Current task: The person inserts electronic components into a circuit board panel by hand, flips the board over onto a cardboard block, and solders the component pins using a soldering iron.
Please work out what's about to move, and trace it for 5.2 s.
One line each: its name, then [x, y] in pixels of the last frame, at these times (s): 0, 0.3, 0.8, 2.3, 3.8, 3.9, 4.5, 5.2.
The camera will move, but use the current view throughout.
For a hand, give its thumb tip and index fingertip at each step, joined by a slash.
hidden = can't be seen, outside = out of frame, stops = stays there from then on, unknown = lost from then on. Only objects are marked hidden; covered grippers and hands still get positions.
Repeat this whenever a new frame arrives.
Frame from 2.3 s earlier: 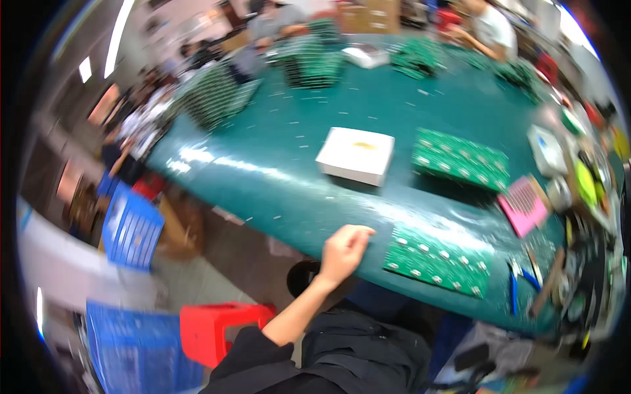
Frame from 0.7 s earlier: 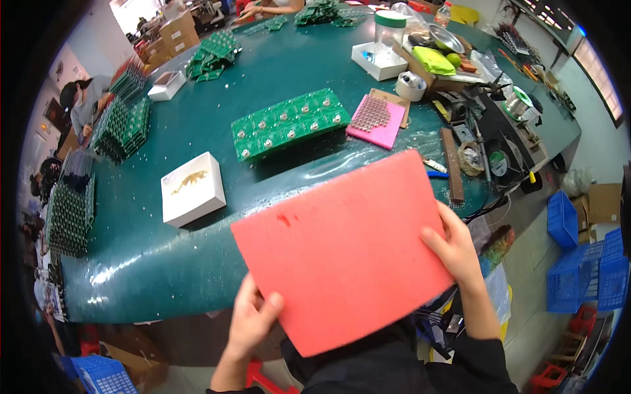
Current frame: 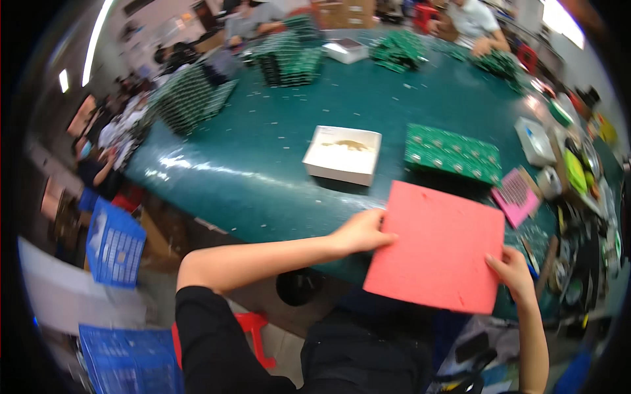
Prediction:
green circuit board panel: hidden hidden [451, 240] [435, 266] stops
red foam and cardboard block: [437, 247] [435, 245] [444, 278] [428, 275] stops
soldering iron: hidden hidden hidden [559, 286] [418, 280] [418, 280] [416, 282] [442, 281]
thin solder wire: hidden hidden hidden [305, 247] [380, 237] stops
left hand: [394, 238]/[391, 220] [393, 241]/[392, 227] [377, 245]/[386, 220] [289, 185]/[297, 185] [382, 238]/[383, 233] stops
right hand: [487, 259]/[487, 254] [486, 270]/[485, 252] [505, 271]/[514, 242] [561, 298]/[560, 288] [408, 295]/[427, 283] [409, 295]/[428, 283] [406, 295]/[425, 284] [440, 297]/[452, 281]

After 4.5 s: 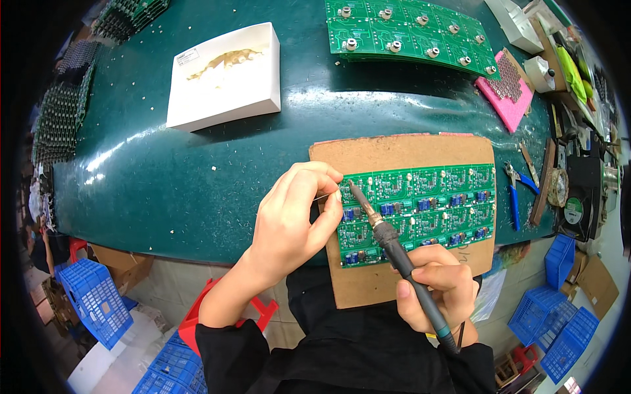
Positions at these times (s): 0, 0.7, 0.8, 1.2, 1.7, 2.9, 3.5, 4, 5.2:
soldering iron: [402, 264] [442, 259] [478, 247] [549, 230] [558, 222] hidden hidden hidden hidden
thin solder wire: [326, 195] [320, 193] [323, 192] [305, 181] hidden hidden hidden [248, 168] [262, 151]
pink foam pad with metal components: [506, 89] [506, 89] [506, 89] [506, 89] [506, 89] [511, 91] [518, 97] [518, 81] [192, 69]
left hand: [331, 194]/[327, 189] [330, 193]/[327, 187] [328, 192]/[324, 187] [308, 182]/[302, 184] [253, 154]/[251, 155] [234, 176]/[227, 173] [251, 175]/[243, 173] [255, 176]/[247, 172] [266, 160]/[256, 159]
right hand: [392, 283]/[417, 271] [443, 285]/[457, 260] [473, 276]/[493, 251] [549, 242]/[554, 234] [561, 241]/[561, 228] [515, 118]/[508, 130] [533, 112]/[529, 111] [553, 121]/[526, 87] [266, 61]/[250, 54]

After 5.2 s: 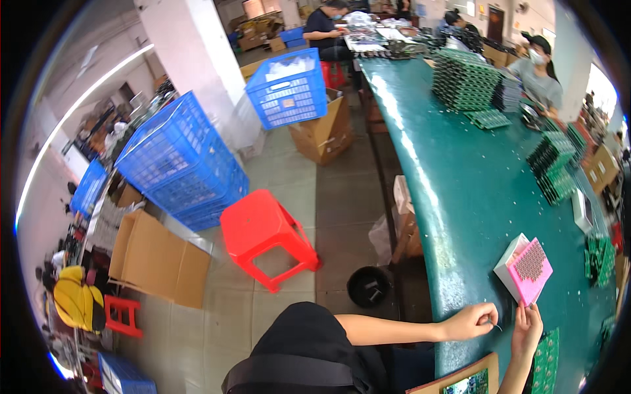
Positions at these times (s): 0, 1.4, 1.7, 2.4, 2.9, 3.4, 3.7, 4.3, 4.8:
thin solder wire: [496, 326] [497, 315] [495, 339] outside outside outside outside stops
pink foam pad with metal components: [530, 270] [526, 236] stops
left hand: [491, 329]/[491, 323] [493, 315]/[492, 315] [490, 317]/[489, 317] outside outside outside stops
right hand: [528, 309]/[530, 296] outside unknown

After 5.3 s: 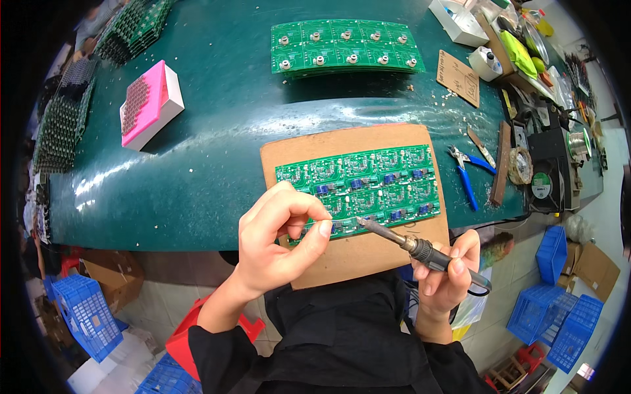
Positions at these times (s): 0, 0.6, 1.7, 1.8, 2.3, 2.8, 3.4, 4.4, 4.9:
soldering iron: [427, 254] [511, 231] [342, 232] [341, 231] [339, 231] [352, 222] [363, 187] [363, 206] [366, 172]
thin solder wire: [335, 221] [194, 184] [282, 176] stops
left hand: [324, 228]/[320, 220] [187, 193]/[183, 189] [275, 182]/[272, 178] stops
right hand: [456, 259]/[456, 253] [516, 207]/[523, 201] [333, 243]/[348, 224] [332, 243]/[345, 224] [329, 243]/[336, 220] [345, 233]/[354, 210] [362, 197]/[364, 181] [359, 218]/[366, 196] [366, 179]/[361, 166]

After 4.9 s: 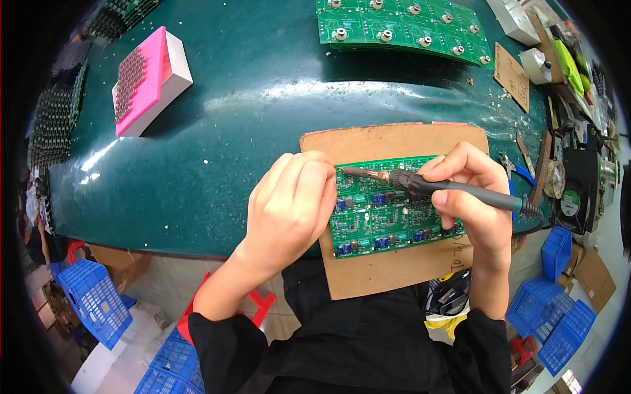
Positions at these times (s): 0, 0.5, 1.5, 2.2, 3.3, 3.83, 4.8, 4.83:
soldering iron: [439, 189] [547, 227] [435, 245] [440, 243] [463, 239] [461, 240] [477, 229] [478, 229]
thin solder wire: [336, 172] [304, 187] [377, 172] [380, 171] [408, 166] [413, 168] [418, 165] [418, 164]
left hand: [321, 177]/[325, 175] [305, 188]/[308, 184] [361, 175]/[366, 174] [363, 177]/[371, 173] [396, 169]/[401, 162] [399, 173]/[409, 169] [402, 171]/[409, 164] [403, 170]/[410, 164]
right hand: [439, 197]/[433, 179] [545, 212]/[554, 205] [425, 248]/[439, 230] [430, 247]/[442, 229] [452, 242]/[465, 227] [449, 243]/[463, 225] [469, 232]/[477, 215] [469, 233]/[477, 217]

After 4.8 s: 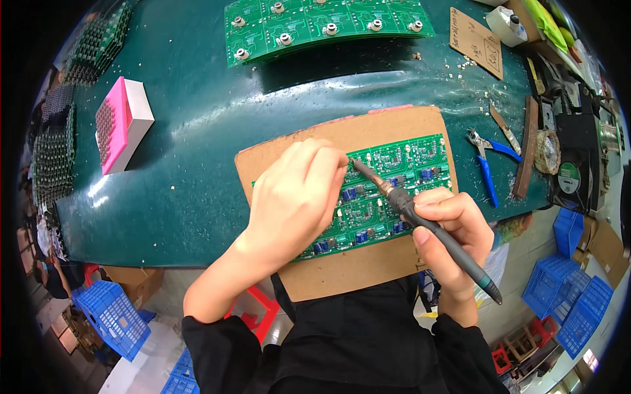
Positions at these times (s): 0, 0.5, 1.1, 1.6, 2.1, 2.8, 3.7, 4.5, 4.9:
soldering iron: [427, 225] [438, 215] [451, 155] [473, 143] [535, 220] [447, 227] [456, 222] [476, 216] [485, 218]
thin solder wire: [349, 162] [349, 162] [337, 167] [319, 172] [284, 106] [377, 158] [386, 154] [417, 149] [417, 151]
left hand: [335, 170]/[337, 163] [336, 171]/[337, 165] [328, 174]/[329, 166] [319, 177]/[320, 167] [300, 114]/[289, 80] [360, 167]/[365, 157] [368, 163]/[377, 154] [400, 156]/[409, 146] [404, 155]/[410, 147]
right hand: [417, 230]/[423, 211] [429, 219]/[435, 199] [445, 157]/[434, 148] [482, 148]/[472, 131] [535, 198]/[543, 190] [438, 231]/[450, 212] [450, 230]/[459, 210] [468, 219]/[478, 204] [472, 219]/[482, 201]

